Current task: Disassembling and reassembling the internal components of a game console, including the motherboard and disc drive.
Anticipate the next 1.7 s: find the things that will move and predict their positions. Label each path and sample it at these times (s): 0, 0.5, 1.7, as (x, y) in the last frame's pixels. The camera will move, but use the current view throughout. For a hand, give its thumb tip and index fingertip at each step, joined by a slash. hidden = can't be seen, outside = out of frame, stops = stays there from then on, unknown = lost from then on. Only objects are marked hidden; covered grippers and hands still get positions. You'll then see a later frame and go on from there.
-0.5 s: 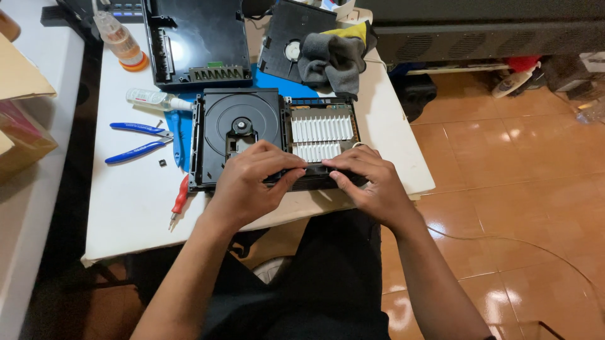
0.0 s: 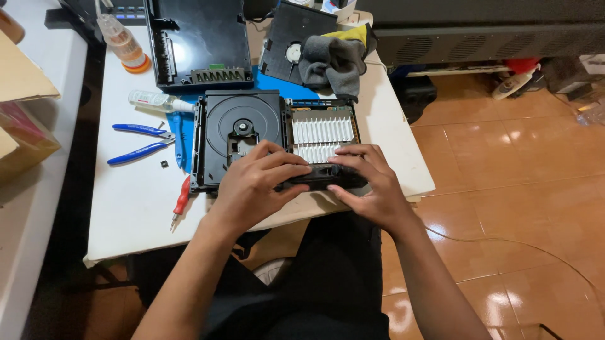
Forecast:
left hand: (306, 183)/(306, 172) (293, 168)/(298, 165) (215, 168)/(219, 160)
right hand: (329, 186)/(329, 158) (342, 182)/(354, 150) (354, 168)/(361, 144)

